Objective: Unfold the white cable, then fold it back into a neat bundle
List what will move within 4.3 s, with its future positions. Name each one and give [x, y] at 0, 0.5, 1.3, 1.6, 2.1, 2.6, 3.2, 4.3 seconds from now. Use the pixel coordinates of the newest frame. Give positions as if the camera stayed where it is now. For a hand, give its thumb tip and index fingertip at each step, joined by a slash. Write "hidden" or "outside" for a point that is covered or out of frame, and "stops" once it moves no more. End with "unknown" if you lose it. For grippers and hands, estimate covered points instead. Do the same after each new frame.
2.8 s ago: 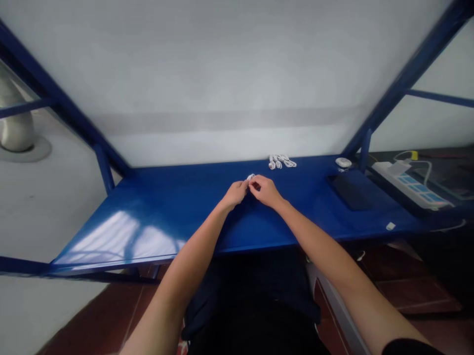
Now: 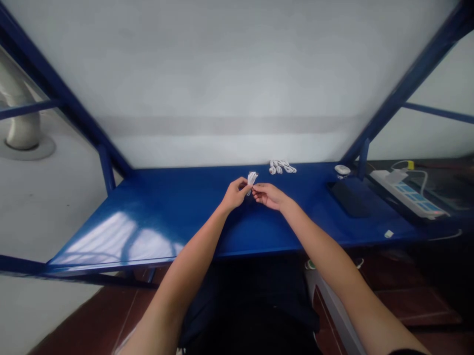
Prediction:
left hand: [253, 186]/[251, 187] [252, 185]/[249, 190] [256, 189]/[252, 189] [254, 185]/[251, 190] [254, 190]/[252, 189] [253, 185]/[251, 191] [247, 188]/[245, 186] [245, 198]/[232, 181]

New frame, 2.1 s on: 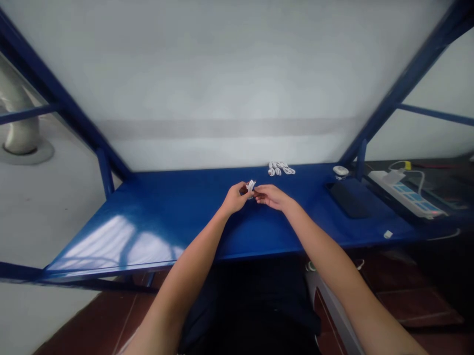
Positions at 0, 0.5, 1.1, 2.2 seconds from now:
left hand: [254, 192]/[252, 191] [253, 187]/[251, 192] [246, 189]/[245, 188] [244, 199]/[232, 183]

